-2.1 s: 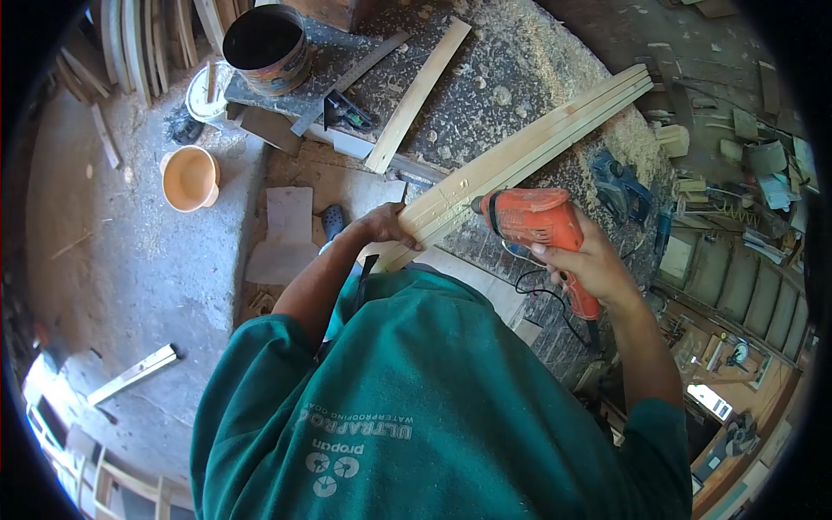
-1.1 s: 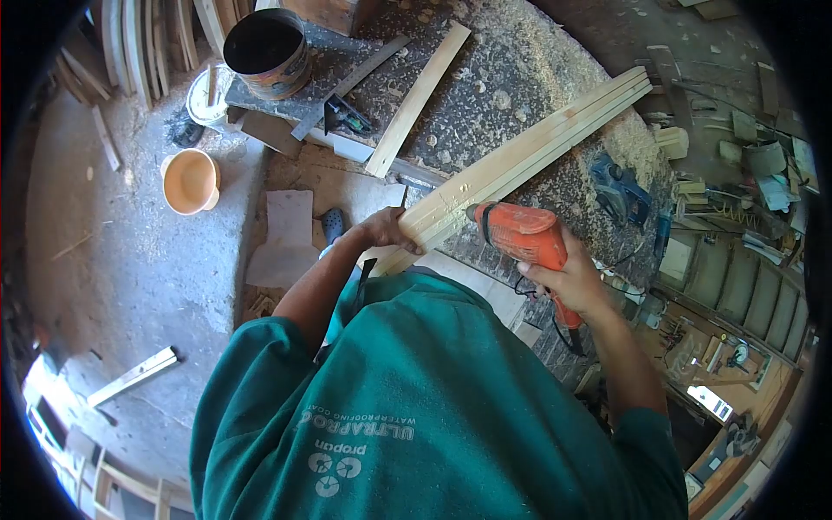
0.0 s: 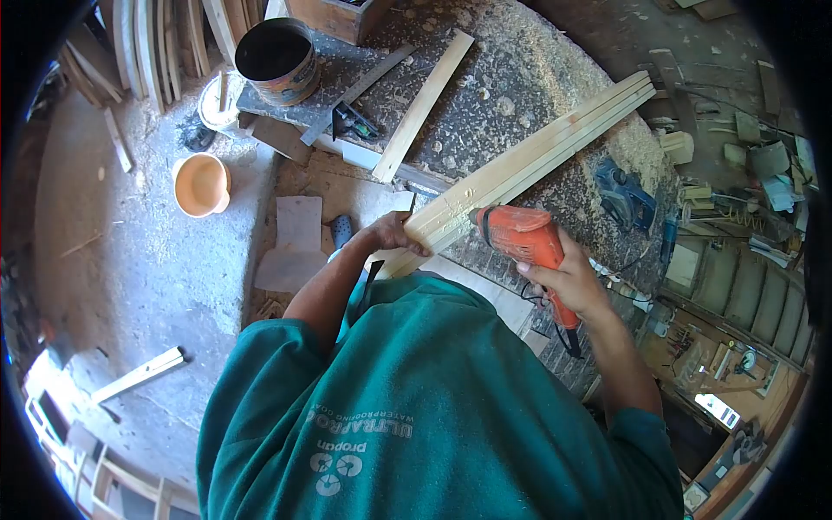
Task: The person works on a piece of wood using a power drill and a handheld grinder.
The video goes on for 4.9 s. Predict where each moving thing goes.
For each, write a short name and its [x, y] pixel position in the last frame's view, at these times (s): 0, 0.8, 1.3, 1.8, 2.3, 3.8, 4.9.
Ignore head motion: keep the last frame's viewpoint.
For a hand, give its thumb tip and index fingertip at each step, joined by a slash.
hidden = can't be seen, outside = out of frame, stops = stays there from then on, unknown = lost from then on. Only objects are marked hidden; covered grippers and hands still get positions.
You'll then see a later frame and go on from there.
left hand: [426, 259]/[419, 231] [434, 238]/[419, 231] stops
right hand: [519, 269]/[530, 231] [529, 275]/[541, 228] [528, 272]/[539, 229] [526, 269]/[536, 224] [515, 263]/[525, 217] [530, 263]/[542, 216] [525, 265]/[538, 216]

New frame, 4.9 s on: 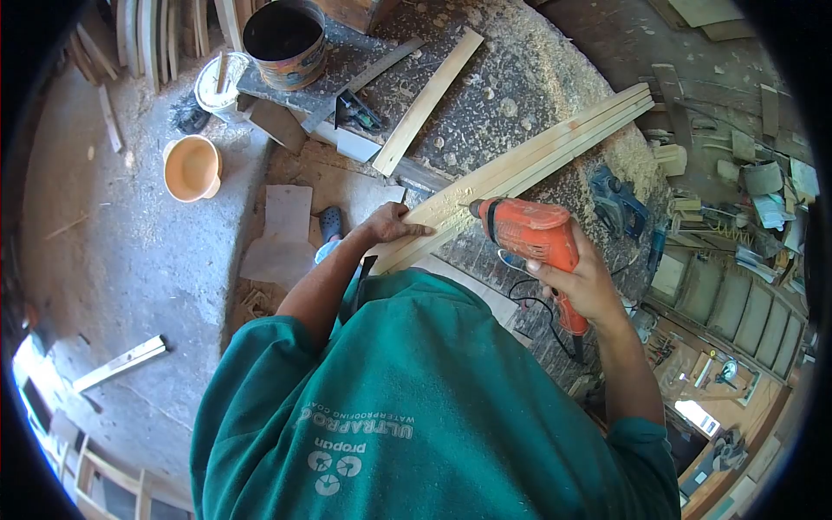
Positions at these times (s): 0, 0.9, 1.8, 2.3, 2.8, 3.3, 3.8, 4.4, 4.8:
orange power drill: [533, 231] [522, 224] [539, 227] [548, 224] [527, 223] [525, 221] [523, 219] [526, 210] [516, 218]
left hand: [432, 235]/[414, 227] [431, 235]/[410, 228] [432, 233]/[412, 222] [443, 183]/[423, 196] [441, 215]/[417, 220] stops
right hand: [531, 266]/[544, 218] [517, 256]/[527, 214] [539, 261]/[549, 216] [547, 261]/[559, 216] [525, 259]/[535, 214] [525, 258]/[535, 215] [524, 255]/[531, 210] [529, 243]/[532, 202] [513, 250]/[524, 208]

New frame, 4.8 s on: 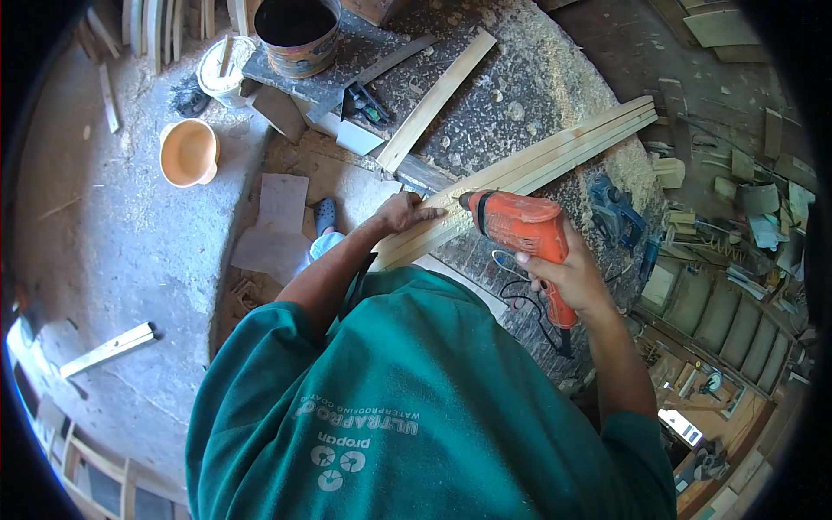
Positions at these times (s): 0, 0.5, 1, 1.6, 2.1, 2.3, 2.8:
orange power drill: [524, 225] [513, 221] [507, 219] [535, 226] [535, 226] [534, 225] [527, 222]
right hand: [519, 257]/[531, 216] [509, 253]/[520, 211] [502, 250]/[513, 213] [534, 259]/[547, 216] [533, 259]/[546, 215] [532, 258]/[545, 215] [525, 254]/[537, 209]

